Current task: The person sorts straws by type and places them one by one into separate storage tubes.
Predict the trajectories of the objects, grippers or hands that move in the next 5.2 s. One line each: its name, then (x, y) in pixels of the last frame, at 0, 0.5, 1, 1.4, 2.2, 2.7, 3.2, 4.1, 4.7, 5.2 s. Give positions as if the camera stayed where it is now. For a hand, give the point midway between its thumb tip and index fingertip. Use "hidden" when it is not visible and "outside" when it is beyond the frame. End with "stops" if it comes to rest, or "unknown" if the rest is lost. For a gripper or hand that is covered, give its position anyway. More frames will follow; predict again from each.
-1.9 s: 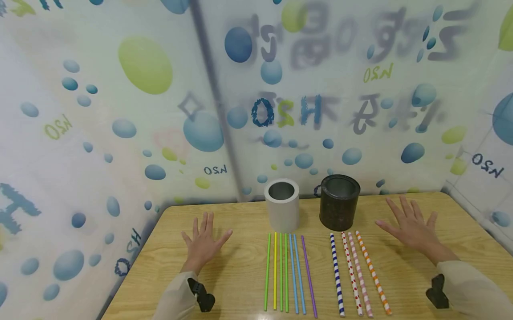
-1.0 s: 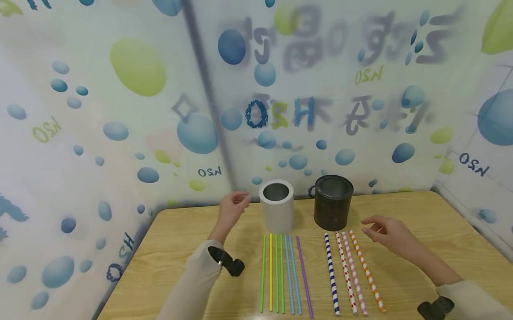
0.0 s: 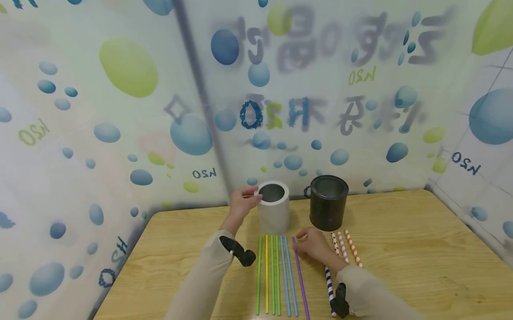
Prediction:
purple straw: (301, 277) (301, 277) (302, 277) (302, 278) (307, 270) (301, 231) (288, 189) (271, 175) (269, 185) (264, 187)
right hand: (291, 243) (290, 247) (290, 247) (292, 247) (293, 237) (287, 198) (279, 162) (267, 156) (264, 177) (260, 183)

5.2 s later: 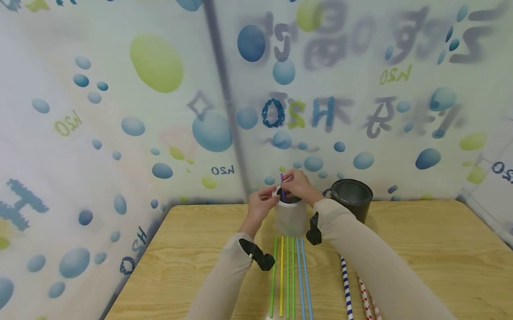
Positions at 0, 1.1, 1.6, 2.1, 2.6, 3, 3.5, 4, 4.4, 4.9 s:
right hand: (278, 183) (281, 181) (287, 182) (296, 200) (300, 222) (302, 239) (299, 245) stops

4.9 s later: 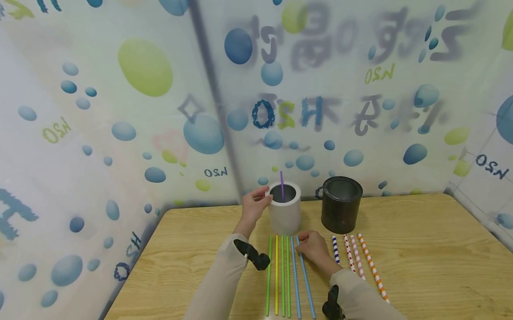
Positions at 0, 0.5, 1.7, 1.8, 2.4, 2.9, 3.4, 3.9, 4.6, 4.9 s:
light blue straw: (305, 276) (310, 273) (303, 233) (301, 226) (296, 181) (291, 165) (290, 172) (288, 182) (284, 187) (284, 187)
right hand: (295, 245) (295, 240) (295, 194) (294, 189) (292, 152) (286, 135) (285, 148) (283, 169) (280, 179) (279, 179)

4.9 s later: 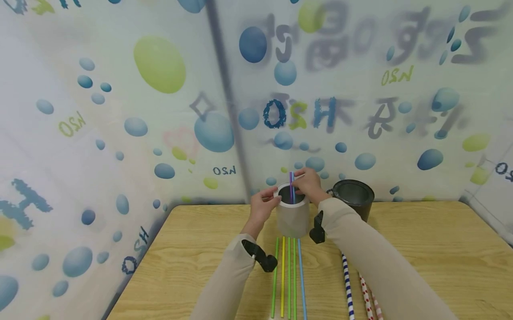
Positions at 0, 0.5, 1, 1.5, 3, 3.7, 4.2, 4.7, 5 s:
light blue straw: (302, 279) (302, 279) (302, 279) (302, 279) (302, 280) (308, 279) (307, 280) (311, 278) (311, 274)
right hand: (289, 180) (291, 179) (293, 185) (298, 212) (295, 248) (296, 249) (298, 251) (297, 246) (300, 241)

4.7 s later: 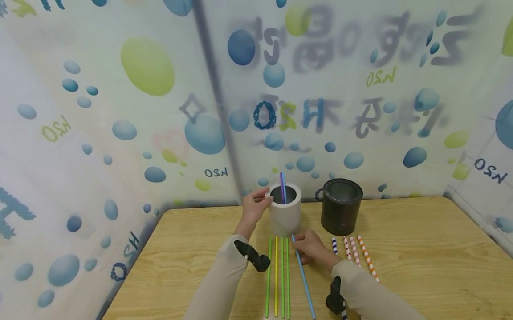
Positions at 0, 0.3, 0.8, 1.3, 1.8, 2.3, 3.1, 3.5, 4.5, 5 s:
light blue straw: (304, 276) (304, 272) (304, 256) (305, 228) (297, 202) (294, 179) (292, 173) (290, 182) (287, 188) (286, 188)
right hand: (290, 246) (293, 241) (294, 223) (297, 196) (291, 174) (291, 150) (291, 153) (286, 170) (283, 182) (282, 182)

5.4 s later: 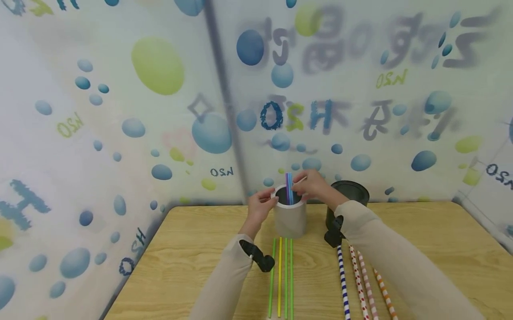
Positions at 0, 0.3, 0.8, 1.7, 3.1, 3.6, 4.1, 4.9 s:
green straw: (292, 279) (292, 279) (292, 279) (292, 279) (300, 279) (299, 280) (303, 280) (300, 267)
right hand: (289, 186) (292, 195) (293, 220) (289, 245) (289, 247) (289, 248) (290, 249) (290, 231)

